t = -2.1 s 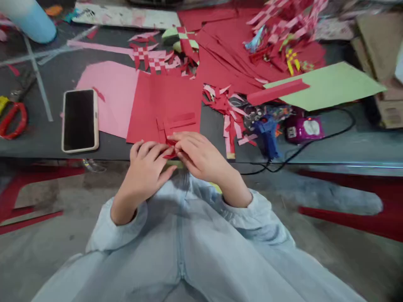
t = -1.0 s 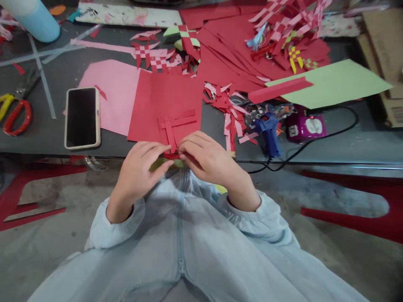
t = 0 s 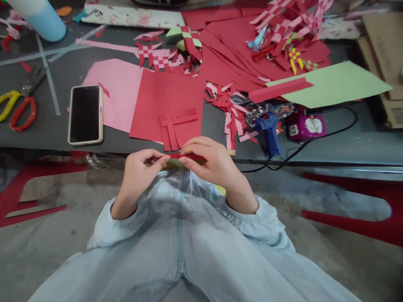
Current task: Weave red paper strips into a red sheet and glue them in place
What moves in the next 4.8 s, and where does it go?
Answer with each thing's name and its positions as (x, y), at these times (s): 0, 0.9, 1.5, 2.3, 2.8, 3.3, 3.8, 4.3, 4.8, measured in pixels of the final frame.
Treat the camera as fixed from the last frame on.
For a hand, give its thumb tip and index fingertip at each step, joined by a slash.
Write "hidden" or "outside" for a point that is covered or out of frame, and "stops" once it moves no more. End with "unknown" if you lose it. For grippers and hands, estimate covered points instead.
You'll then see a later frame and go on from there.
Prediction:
red paper strip: (176, 156) (187, 145) (187, 147) (187, 149) (179, 156) (176, 153) (173, 150) (172, 146) (169, 146)
left hand: (169, 158)/(167, 161) (172, 155)/(169, 143) (169, 151)/(167, 144) (166, 140)/(164, 144) (161, 141)/(164, 142) (160, 141)/(168, 139) (159, 147)/(168, 140) (166, 151)/(168, 140) (163, 149)/(168, 140)
right hand: (178, 160)/(179, 159) (196, 146)/(197, 153) (196, 147)/(197, 154) (195, 149)/(197, 156) (187, 152)/(188, 160) (181, 147)/(183, 155) (177, 142)/(180, 151) (176, 143)/(178, 152) (173, 144)/(173, 153)

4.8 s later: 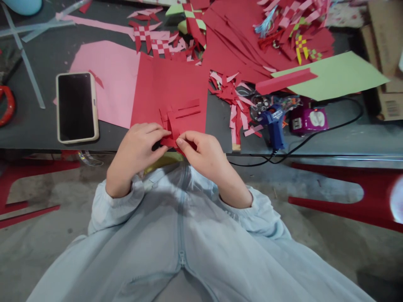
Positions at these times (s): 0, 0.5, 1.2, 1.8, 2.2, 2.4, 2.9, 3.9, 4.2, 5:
red paper strip: (173, 143) (172, 137) (172, 137) (171, 135) (173, 137) (174, 136) (175, 135) (179, 131) stops
left hand: (166, 145)/(171, 135) (165, 140)/(170, 137) (169, 142)/(166, 143) (165, 141)/(164, 146) (169, 148)/(168, 137) (168, 144)/(169, 132) (170, 141)/(172, 137) (167, 141)/(174, 139) stops
right hand: (177, 140)/(178, 150) (177, 134)/(178, 141) (178, 136)/(176, 141) (176, 131)/(174, 135) (180, 132)/(180, 137) (180, 132)/(181, 137) (179, 133)/(180, 130) (185, 123)/(184, 98) (183, 123)/(180, 99) (183, 122)/(177, 103)

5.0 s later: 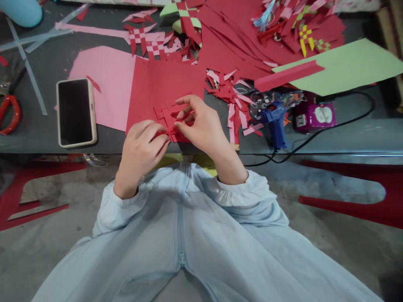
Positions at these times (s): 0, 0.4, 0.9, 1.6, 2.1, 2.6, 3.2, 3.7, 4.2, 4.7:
red paper strip: (173, 130) (173, 127) (172, 127) (172, 127) (170, 125) (173, 126) (169, 126) stops
left hand: (167, 142)/(170, 142) (168, 145)/(167, 148) (171, 142)/(167, 140) (173, 145)/(169, 140) (171, 142)/(171, 129) (164, 137)/(166, 123) (160, 135)/(160, 119) stops
right hand: (179, 124)/(172, 105) (178, 119)/(173, 101) (178, 119)/(173, 101) (177, 119)/(172, 99) (173, 122)/(169, 99) (178, 138)/(175, 129) (173, 140)/(172, 131) (174, 134)/(172, 126) (180, 129)/(174, 123) (180, 130)/(169, 116)

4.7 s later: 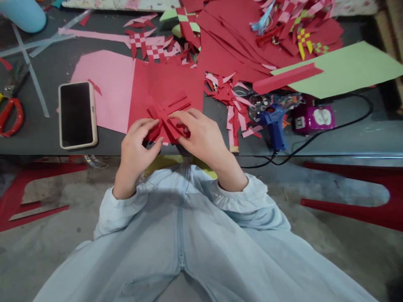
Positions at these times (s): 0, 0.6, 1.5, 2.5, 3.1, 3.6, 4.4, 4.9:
red paper strip: (168, 125) (172, 123) (178, 117) (174, 118) (175, 120) (174, 123) stops
left hand: (160, 137)/(160, 121) (166, 144)/(167, 130) (176, 147)/(170, 135) (175, 140)/(168, 135) (173, 127)/(167, 127) (169, 125)/(164, 126) (160, 121)/(161, 122) (162, 122)/(162, 123)
right hand: (180, 132)/(169, 118) (177, 111)/(171, 111) (189, 101)/(181, 95) (182, 123)/(164, 99) (183, 122)/(171, 92) (184, 137)/(173, 129) (184, 129)/(176, 126) (186, 127)/(176, 125)

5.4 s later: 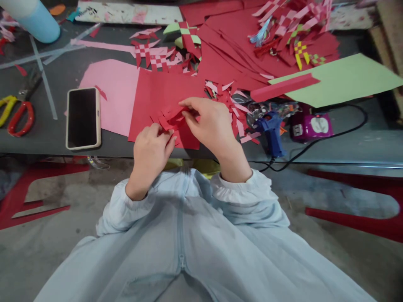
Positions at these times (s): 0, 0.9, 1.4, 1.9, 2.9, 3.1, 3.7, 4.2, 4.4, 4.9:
red paper strip: (176, 122) (176, 125) (172, 129) (171, 127) (171, 128) (171, 128) (173, 126) (171, 126) (171, 127) (167, 128)
left hand: (174, 138)/(169, 136) (162, 147)/(169, 145) (153, 153)/(163, 150) (159, 140)/(160, 132) (157, 138)/(158, 133) (160, 139)/(162, 136) (162, 142)/(168, 131) (165, 138)/(164, 126) (168, 134)/(164, 128) (163, 130)/(163, 132)
right hand: (186, 113)/(176, 108) (186, 129)/(180, 122) (182, 128)/(174, 124) (180, 130)/(175, 127) (179, 130)/(175, 124) (180, 129)/(174, 126) (184, 128)/(179, 125) (179, 123)/(176, 127) (175, 123)/(171, 129) (170, 123)/(166, 126)

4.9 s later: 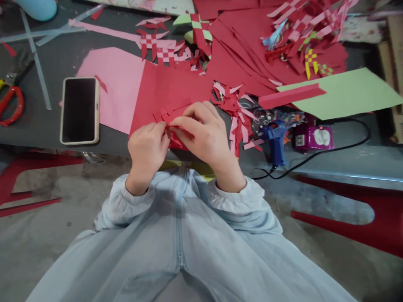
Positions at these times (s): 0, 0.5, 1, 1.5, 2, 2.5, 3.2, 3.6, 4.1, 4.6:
red paper strip: (171, 128) (174, 132) (177, 131) (177, 130) (180, 130) (179, 128) (178, 129) (176, 133) (182, 150) (185, 162)
woven red paper strip lattice: (169, 118) (170, 119) (171, 121) (171, 122) (172, 121) (172, 121) (171, 121) (172, 127) (176, 145) (180, 156)
left hand: (166, 130)/(165, 131) (162, 130)/(163, 130) (168, 141)/(169, 139) (171, 148)/(178, 133) (172, 148)/(178, 130) (174, 148)/(174, 131) (170, 150)/(171, 136) (156, 155)/(160, 152) (179, 167)/(180, 170) (193, 165)/(195, 165)
right hand: (175, 124)/(170, 125) (179, 133)/(177, 136) (182, 140)/(182, 139) (186, 136)/(191, 135) (188, 137)/(188, 138) (192, 126)/(192, 130) (189, 134)/(185, 137) (187, 143)/(183, 146) (193, 160)/(189, 163) (192, 183)/(191, 181)

